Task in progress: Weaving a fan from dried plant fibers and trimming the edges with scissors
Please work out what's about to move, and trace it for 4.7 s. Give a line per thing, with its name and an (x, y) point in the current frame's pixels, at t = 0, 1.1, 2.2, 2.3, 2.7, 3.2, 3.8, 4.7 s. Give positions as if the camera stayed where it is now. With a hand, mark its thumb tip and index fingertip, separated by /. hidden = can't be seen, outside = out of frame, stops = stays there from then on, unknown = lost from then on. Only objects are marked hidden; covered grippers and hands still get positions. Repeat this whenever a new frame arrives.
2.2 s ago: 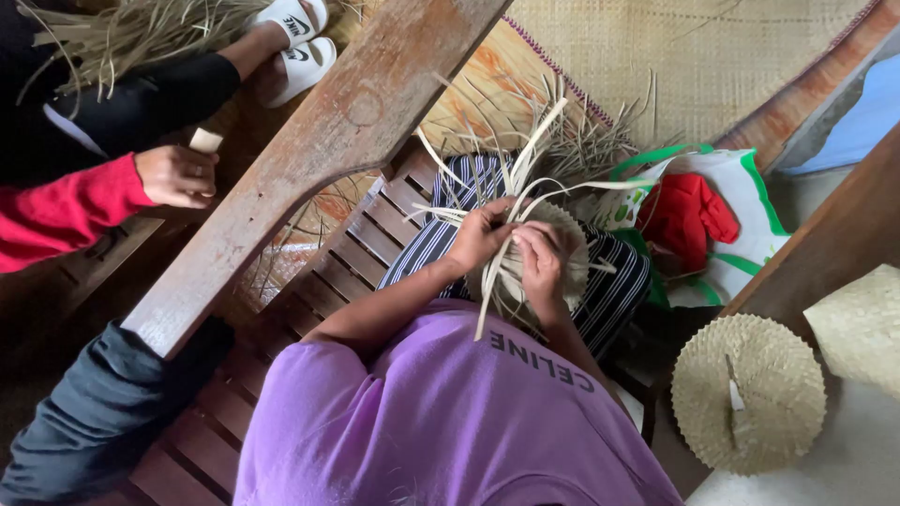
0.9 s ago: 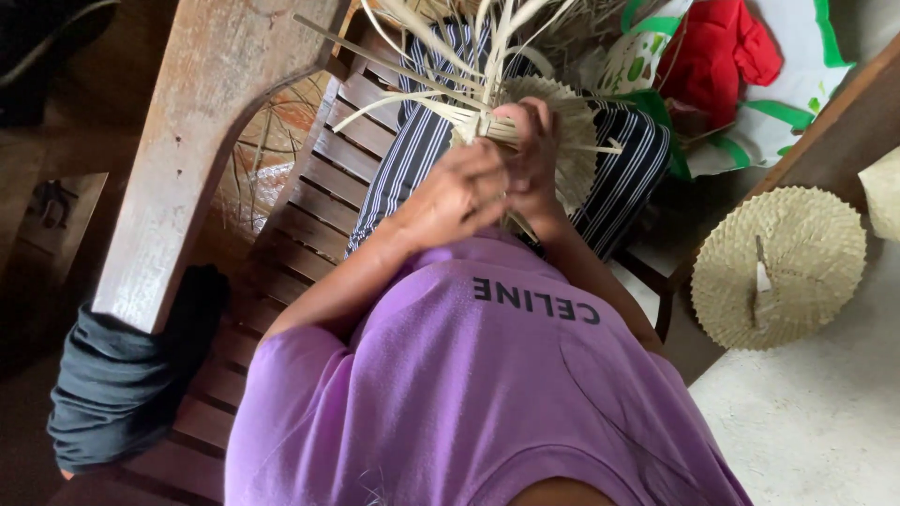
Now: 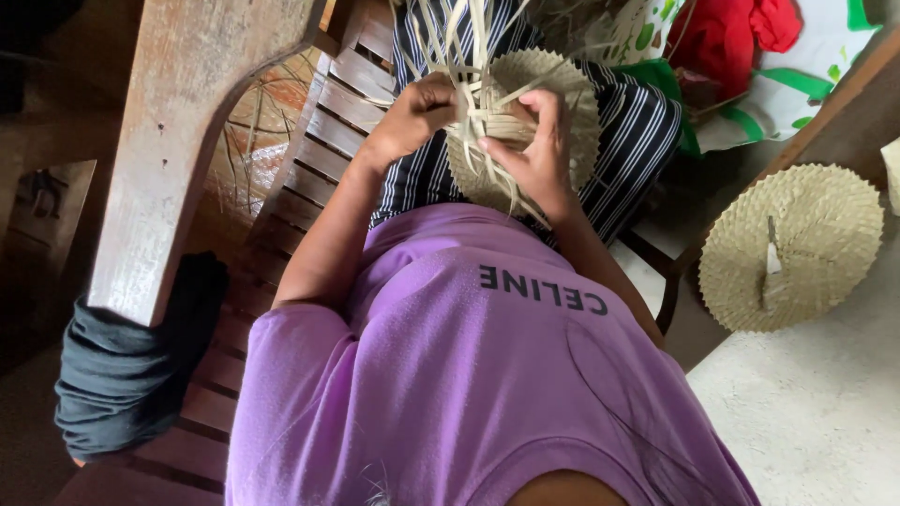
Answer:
left hand: (458, 114)/(462, 130) (479, 154)/(482, 136) (466, 145)/(470, 145) (471, 146)/(474, 141) (469, 142)/(467, 145) (473, 147)/(475, 135) (473, 146)/(476, 147) (481, 143)/(476, 149)
right hand: (484, 135)/(524, 102) (492, 152)/(483, 146) (541, 117)/(533, 129) (577, 117)/(569, 119) (482, 159)/(480, 142) (481, 136)/(483, 125) (468, 151)/(470, 145) (493, 116)/(482, 112)

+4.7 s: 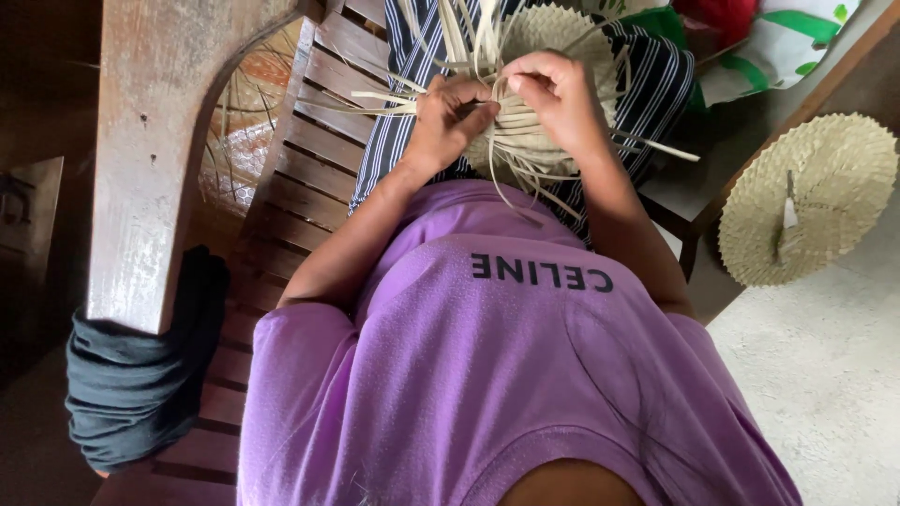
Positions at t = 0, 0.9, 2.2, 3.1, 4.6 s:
left hand: (501, 111)/(495, 118) (499, 113)/(497, 114) (512, 99)/(498, 116) (491, 189)/(493, 194) (495, 105)/(492, 106)
right hand: (513, 80)/(500, 76) (500, 128)/(503, 125) (450, 142)/(446, 140) (515, 108)/(510, 86) (501, 118)/(536, 73)

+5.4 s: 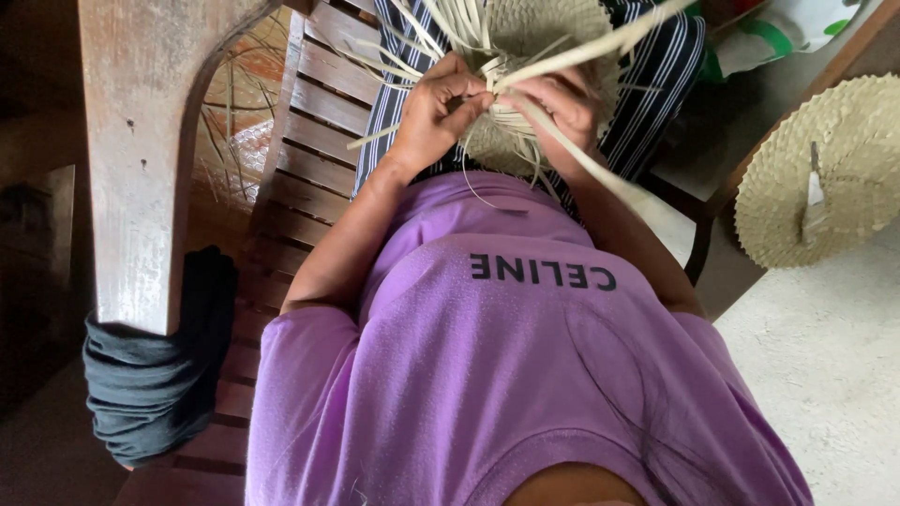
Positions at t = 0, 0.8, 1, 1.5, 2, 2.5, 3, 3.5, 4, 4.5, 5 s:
left hand: (492, 100)/(496, 96) (500, 97)/(495, 110) (489, 97)/(478, 102) (479, 96)/(489, 95) (487, 93)/(485, 95) (474, 106)/(483, 91) (486, 93)/(486, 90) (491, 91)/(485, 99) (493, 91)/(489, 86) (484, 96)/(485, 96) (499, 112)/(492, 93)
right hand: (498, 96)/(513, 81) (498, 118)/(495, 118) (468, 133)/(495, 135) (507, 105)/(500, 107) (505, 100)/(494, 95) (501, 82)/(506, 82) (525, 60)/(544, 85) (493, 73)/(493, 75) (491, 96)/(485, 79) (491, 103)/(494, 102) (493, 94)/(490, 84)

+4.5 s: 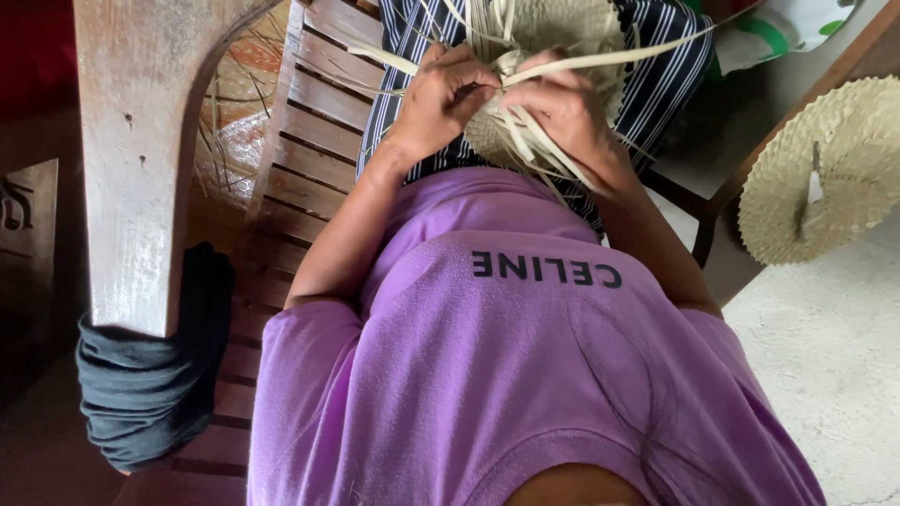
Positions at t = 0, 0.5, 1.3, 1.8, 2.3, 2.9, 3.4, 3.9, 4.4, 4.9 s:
round woven fiber fan with loose strips: (534, 76) (537, 82) (541, 87) (539, 89) (537, 89) (536, 93) (534, 92) stops
left hand: (494, 94)/(495, 94) (510, 111)/(502, 91) (508, 110)/(506, 90) (492, 93)/(495, 99) (490, 93)/(491, 104) (501, 115)/(504, 101) (495, 90)/(495, 106) (497, 115)/(492, 110) (483, 88)/(496, 92) (484, 88)/(487, 89)
right hand: (500, 101)/(503, 100) (505, 93)/(503, 83) (529, 81)/(544, 34) (514, 96)/(531, 96) (517, 99)/(532, 111) (510, 73)/(516, 79) (510, 59)/(513, 65) (496, 57)/(499, 68) (508, 79)/(511, 79) (521, 79)/(530, 88)

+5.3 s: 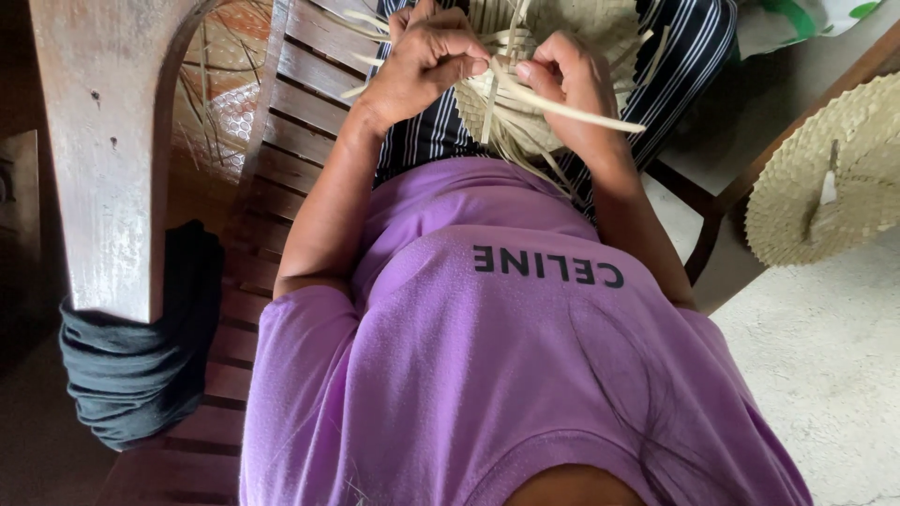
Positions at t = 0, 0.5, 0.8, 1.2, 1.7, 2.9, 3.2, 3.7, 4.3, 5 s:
round woven fiber fan with loose strips: (534, 70) (539, 70) (538, 68) (533, 66) (536, 71) (545, 75) (544, 76) (554, 69) stops
left hand: (491, 68)/(490, 70) (500, 73)/(507, 77) (519, 79)/(511, 77) (502, 61)/(482, 80) (349, 119)/(365, 158) (487, 105)/(475, 100) (487, 109)/(490, 110) (505, 103)/(510, 106) (503, 71)/(497, 79) (499, 91)/(504, 80)
right hand: (525, 63)/(537, 75) (514, 57)/(522, 61) (513, 47)/(526, 60) (517, 65)/(533, 67) (509, 85)/(515, 89) (523, 88)/(526, 96) (512, 133)/(534, 96) (534, 101)/(572, 27) (502, 110)/(533, 99) (510, 98)/(503, 94)

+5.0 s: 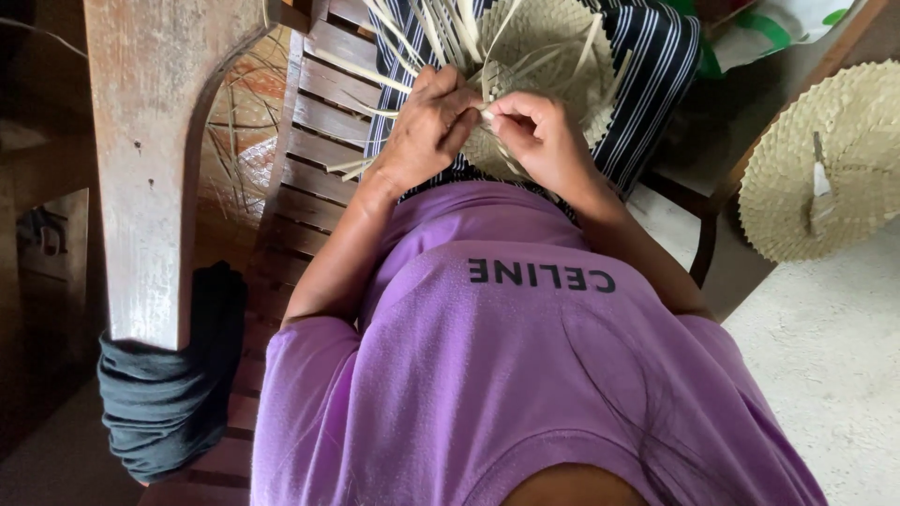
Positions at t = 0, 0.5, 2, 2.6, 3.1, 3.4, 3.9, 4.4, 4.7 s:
left hand: (479, 116)/(482, 106) (467, 132)/(477, 121) (484, 122)/(479, 118) (479, 126)/(467, 111) (469, 107)/(470, 107) (470, 107)/(472, 105) (470, 108)/(465, 108) (444, 112)/(429, 86) (368, 91)/(337, 42)
right hand: (489, 121)/(483, 118) (513, 116)/(507, 116) (490, 152)/(515, 71) (485, 145)/(509, 69) (481, 139)/(527, 58) (537, 82)/(533, 76) (519, 82)/(529, 91) (520, 92)/(528, 95) (520, 95)/(527, 97)

